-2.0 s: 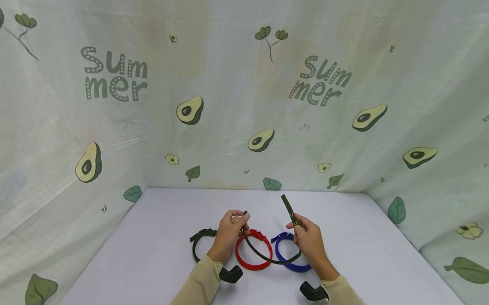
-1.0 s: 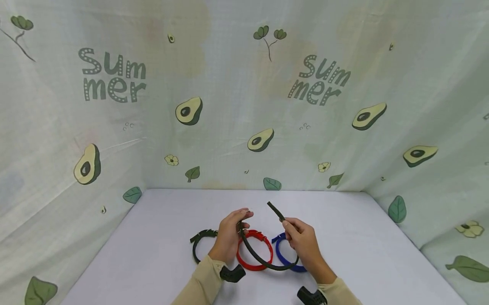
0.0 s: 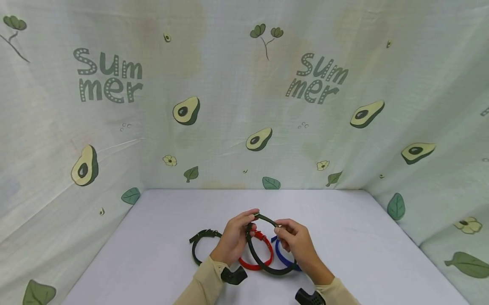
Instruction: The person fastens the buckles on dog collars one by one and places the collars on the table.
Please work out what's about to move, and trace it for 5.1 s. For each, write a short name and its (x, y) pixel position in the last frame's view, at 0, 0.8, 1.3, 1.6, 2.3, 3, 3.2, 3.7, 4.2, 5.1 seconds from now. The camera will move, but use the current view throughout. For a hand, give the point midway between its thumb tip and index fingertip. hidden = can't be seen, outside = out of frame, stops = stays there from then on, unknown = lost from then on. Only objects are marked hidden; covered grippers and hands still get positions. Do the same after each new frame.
left hand: (258, 216) (267, 223) (269, 224) (271, 225) (266, 220) (275, 226) (275, 225) (276, 227) (276, 227) (273, 224)
right hand: (276, 230) (272, 230) (271, 230) (270, 231) (273, 233) (283, 221) (283, 219) (289, 213) (290, 213) (284, 224)

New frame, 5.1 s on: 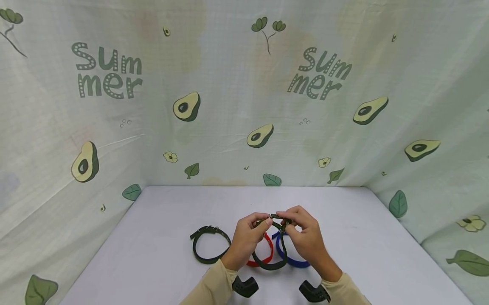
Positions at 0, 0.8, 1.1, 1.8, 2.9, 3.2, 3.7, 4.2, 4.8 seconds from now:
left hand: (274, 222) (273, 221) (273, 220) (273, 221) (263, 209) (275, 222) (279, 223) (279, 223) (274, 216)
right hand: (285, 221) (281, 223) (282, 221) (273, 224) (279, 223) (281, 220) (280, 218) (282, 219) (284, 222)

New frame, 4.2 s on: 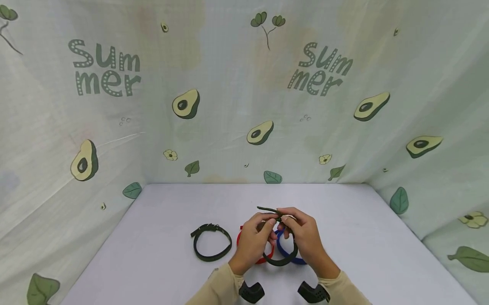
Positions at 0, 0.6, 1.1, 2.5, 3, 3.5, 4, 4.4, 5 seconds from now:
left hand: (280, 221) (275, 214) (276, 220) (278, 223) (279, 222) (279, 221) (279, 222) (276, 222) (270, 219)

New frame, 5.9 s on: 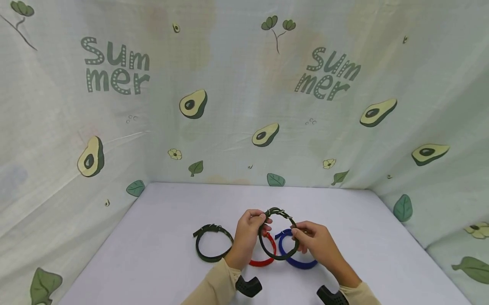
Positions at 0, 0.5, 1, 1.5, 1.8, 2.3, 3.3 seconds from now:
dark green dog collar: (278, 235) (293, 239) (301, 238) (309, 238) (314, 239) (321, 240) (337, 247)
left hand: (266, 217) (281, 229) (286, 231) (296, 235) (299, 237) (307, 238) (326, 245)
right hand: (294, 234) (308, 229) (316, 229) (324, 229) (327, 229) (333, 231) (351, 238)

